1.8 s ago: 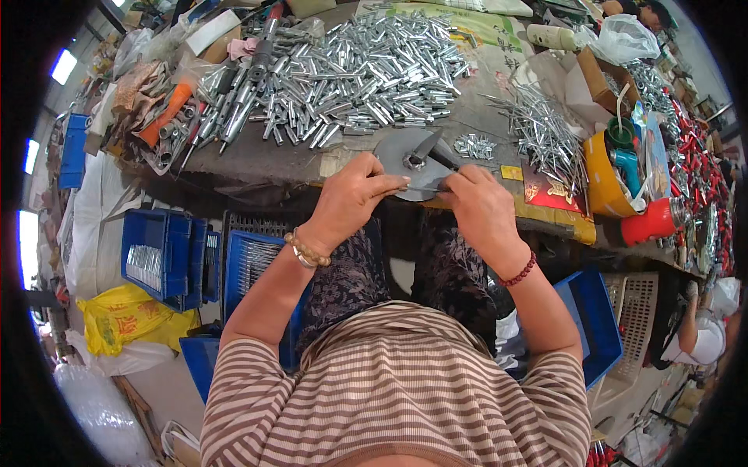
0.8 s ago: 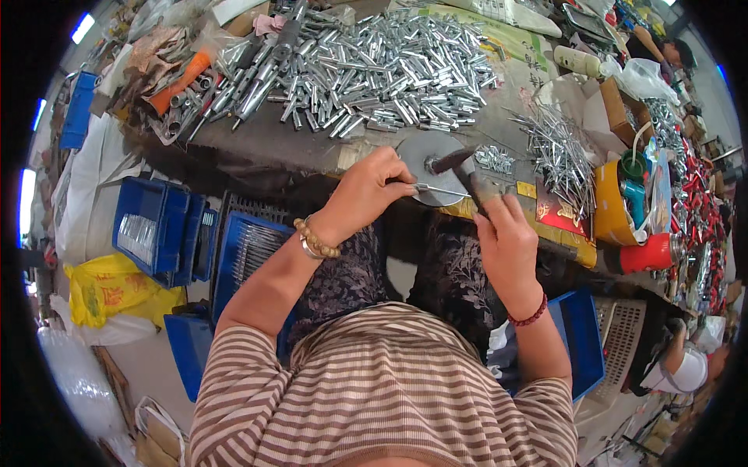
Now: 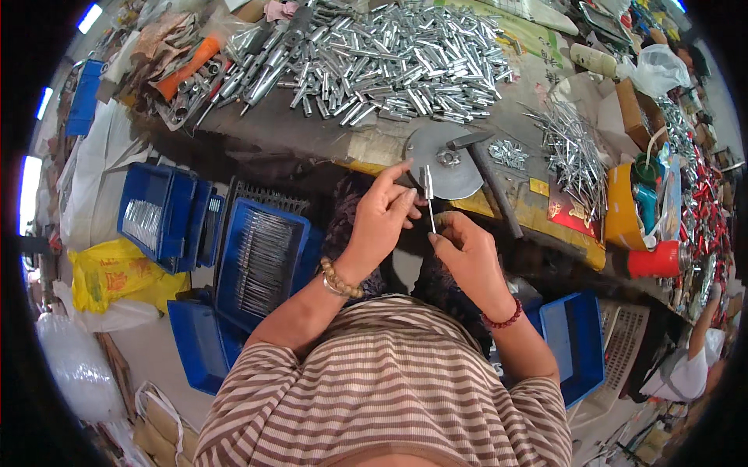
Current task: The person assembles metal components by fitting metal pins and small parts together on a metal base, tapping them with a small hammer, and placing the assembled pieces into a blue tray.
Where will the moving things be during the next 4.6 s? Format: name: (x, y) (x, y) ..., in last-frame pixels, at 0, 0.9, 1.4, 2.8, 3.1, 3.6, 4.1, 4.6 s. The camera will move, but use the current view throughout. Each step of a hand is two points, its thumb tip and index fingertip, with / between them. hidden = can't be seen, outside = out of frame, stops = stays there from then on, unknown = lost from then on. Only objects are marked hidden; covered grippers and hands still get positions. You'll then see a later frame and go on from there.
metal sleeve with pin: (429, 196) (255, 276) hidden hidden hidden hidden hidden hidden
thin metal pin: hidden hidden hidden hidden (548, 180) (455, 187) (445, 187) (447, 182)
left hand: (413, 193)/(410, 162) (258, 275)/(245, 274) (248, 264)/(234, 265) (420, 184)/(416, 172) (420, 184)/(415, 173) (416, 182)/(414, 171) stops
right hand: (431, 240)/(436, 230) (475, 191)/(474, 172) (474, 195)/(472, 177) (560, 176)/(560, 160) (562, 189)/(562, 176) (476, 194)/(476, 182) (470, 196)/(468, 192) (466, 187)/(464, 183)

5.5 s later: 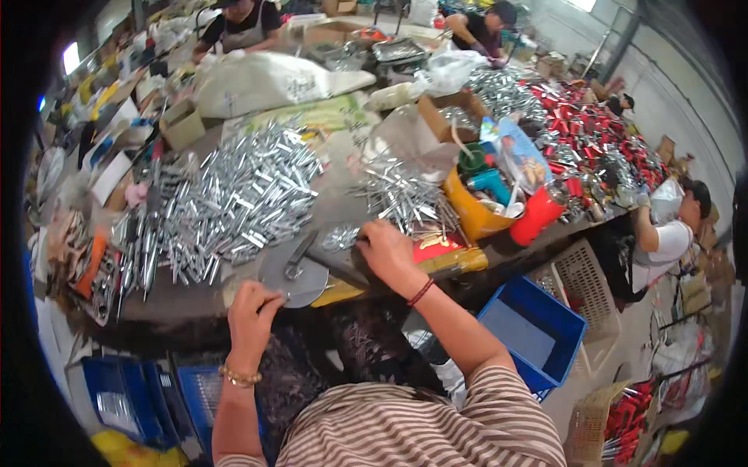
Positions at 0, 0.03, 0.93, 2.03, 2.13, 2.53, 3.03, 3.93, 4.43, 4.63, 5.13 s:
small hammer: (327, 264) (327, 264) (327, 264) (327, 264) (312, 255) (320, 275) (316, 271) (319, 259) stops
silver metal sleeve: (279, 294) (281, 294) (266, 282) (289, 289) (294, 288) (292, 288) (293, 287) (291, 289) (221, 357) (221, 413) hidden
thin metal pin: hidden hidden hidden hidden (317, 285) (317, 285) (313, 278) (309, 315) (252, 375) (243, 416) hidden
left hand: (281, 300)/(277, 295) (281, 301)/(276, 296) (270, 299)/(272, 291) (285, 293)/(284, 284) (289, 295)/(286, 287) (286, 295)/(284, 285) (288, 294)/(284, 287) (290, 301)/(277, 280) (232, 361)/(215, 356) (230, 409)/(217, 410) (223, 417)/(213, 420)
right hand: (365, 242)/(370, 235) (365, 243)/(370, 236) (288, 292)/(270, 268) (302, 284)/(291, 274) (331, 267)/(319, 249) (353, 284)/(338, 270) (338, 286)/(320, 260) (319, 332)/(324, 319) (336, 279)/(331, 260) (338, 272)/(332, 255) (338, 271)/(336, 256)

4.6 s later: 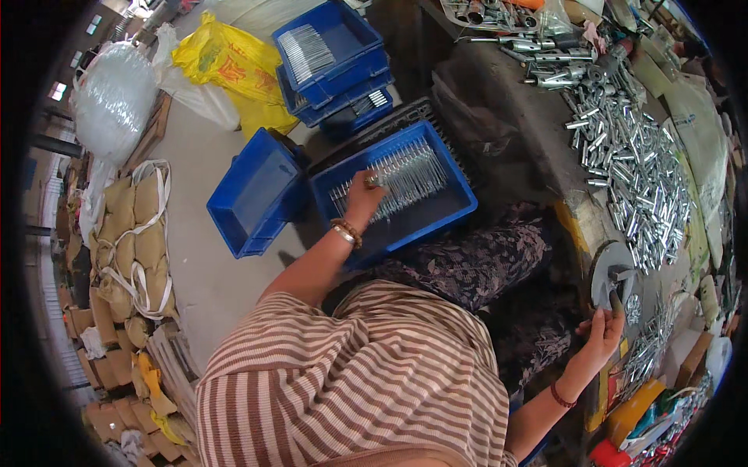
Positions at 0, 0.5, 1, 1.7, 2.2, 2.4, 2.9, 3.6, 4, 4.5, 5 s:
silver metal sleeve: hidden hidden hidden (597, 214) (590, 265) (588, 265) (587, 268) (588, 271) (587, 269) (590, 273) (590, 275)
thin metal pin: hidden hidden hidden hidden (601, 303) (598, 295) (597, 290) (593, 301) (591, 299) (594, 302) (594, 288)
left hand: (388, 189)/(376, 171) (368, 178)/(358, 165) (556, 131)/(555, 116) (599, 216)/(605, 204) (588, 267)/(591, 261) (583, 266)/(589, 259) (583, 266)/(588, 261) stops
right hand: (602, 310)/(612, 297) (602, 311)/(611, 301) (589, 314)/(599, 300) (625, 352)/(633, 349) (603, 314)/(608, 310) (598, 314)/(603, 310) (596, 306)/(600, 307) (623, 329)/(630, 328) (620, 325)/(629, 322) (618, 317)/(624, 316) (594, 291)/(606, 288)

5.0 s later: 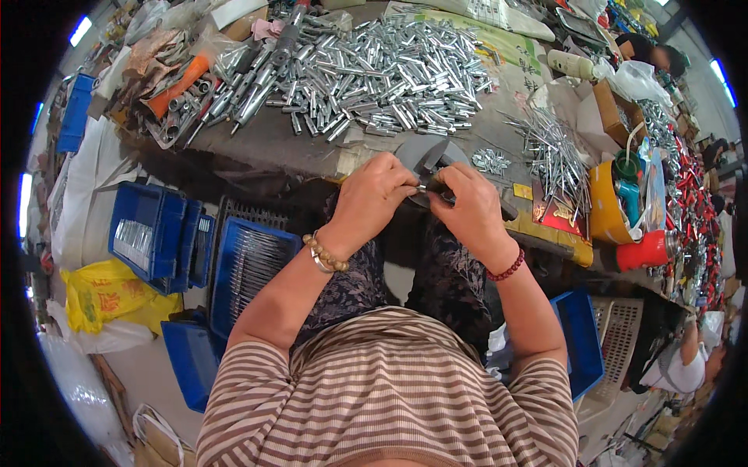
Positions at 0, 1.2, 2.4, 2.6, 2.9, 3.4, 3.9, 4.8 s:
small hammer: (453, 167) (453, 191) (462, 167) (469, 175) stops
silver metal sleeve: (417, 188) (416, 187) (416, 190) (418, 194) (419, 188) (330, 201) (240, 299) hidden
thin metal pin: (431, 193) (462, 185) (441, 195) (436, 208) (424, 220) (350, 240) (261, 309) hidden
left hand: (409, 190)/(408, 182) (408, 189)/(410, 179) (405, 194)/(409, 184) (406, 195)/(409, 183) (404, 202)/(400, 175) (338, 215)/(319, 193) (245, 298)/(233, 297) (330, 136)/(322, 129)
right hand: (435, 194)/(440, 181) (478, 219)/(461, 197) (470, 189)/(470, 173) (449, 222)/(459, 215) (427, 240)/(435, 231) (408, 255)/(405, 225) (400, 257)/(394, 237) (396, 267)/(395, 247)

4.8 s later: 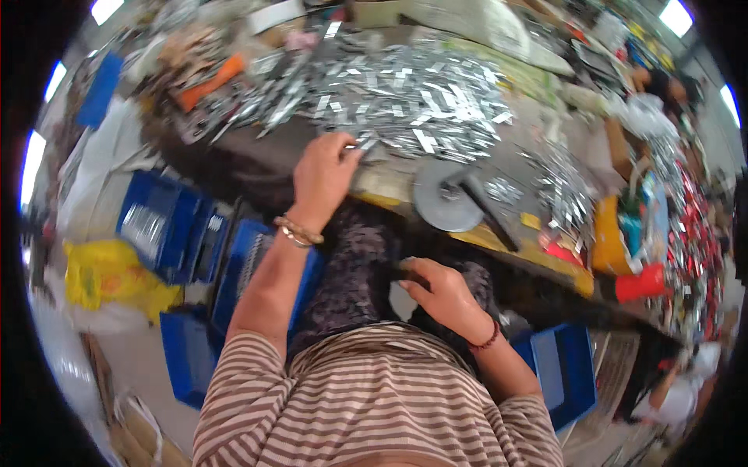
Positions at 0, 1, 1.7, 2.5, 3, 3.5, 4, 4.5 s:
silver metal sleeve: (360, 146) (426, 204) (429, 207) (430, 210) (427, 208) (419, 210) (416, 201) (408, 200)
left hand: (355, 152)/(348, 145) (427, 211)/(421, 200) (424, 210)/(423, 202) (424, 211)/(424, 203) (424, 210)/(424, 203) (415, 214)/(414, 207) (405, 207)/(411, 202) (401, 203)/(405, 199)
right hand: (406, 283)/(406, 265) (515, 221)/(517, 213) (455, 221)/(464, 218) (451, 217)/(457, 214) (528, 202)/(535, 197) (505, 197)/(514, 194) (434, 206)/(438, 179) (426, 208)/(427, 182)

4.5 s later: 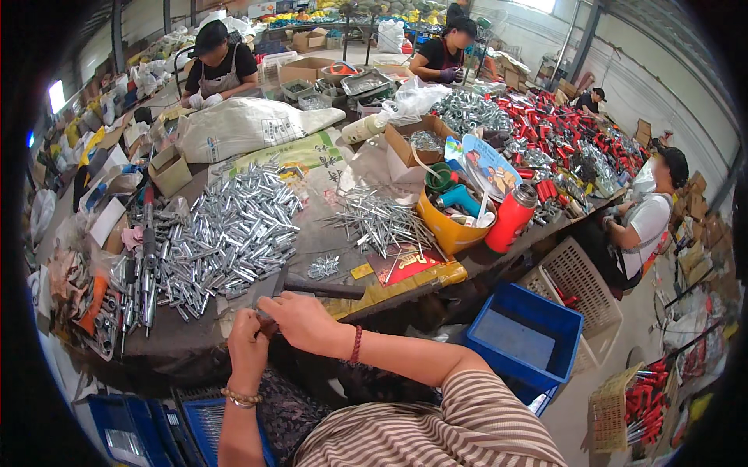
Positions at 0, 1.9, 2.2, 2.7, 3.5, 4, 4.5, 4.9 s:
small hammer: (313, 288) (305, 303) (299, 291) (309, 293) stops
silver metal sleeve: (267, 323) (284, 318) (285, 319) (285, 322) outside hidden hidden hidden
thin metal pin: hidden (307, 314) (304, 317) (305, 344) outside hidden hidden hidden
left hand: (263, 329)/(263, 325) (280, 325)/(276, 320) (280, 325)/(277, 318) (280, 333)/(267, 315) (239, 466)/outside (235, 460)/(227, 466) (220, 329)/(207, 318) (243, 295)/(230, 280)
right hand: (278, 322)/(263, 304) (330, 311)/(311, 299) (320, 319)/(317, 312) (314, 359)/(314, 348) (311, 373)/(301, 361) (315, 377)/(306, 365) (308, 388)/(300, 381) (320, 382)/(314, 373)

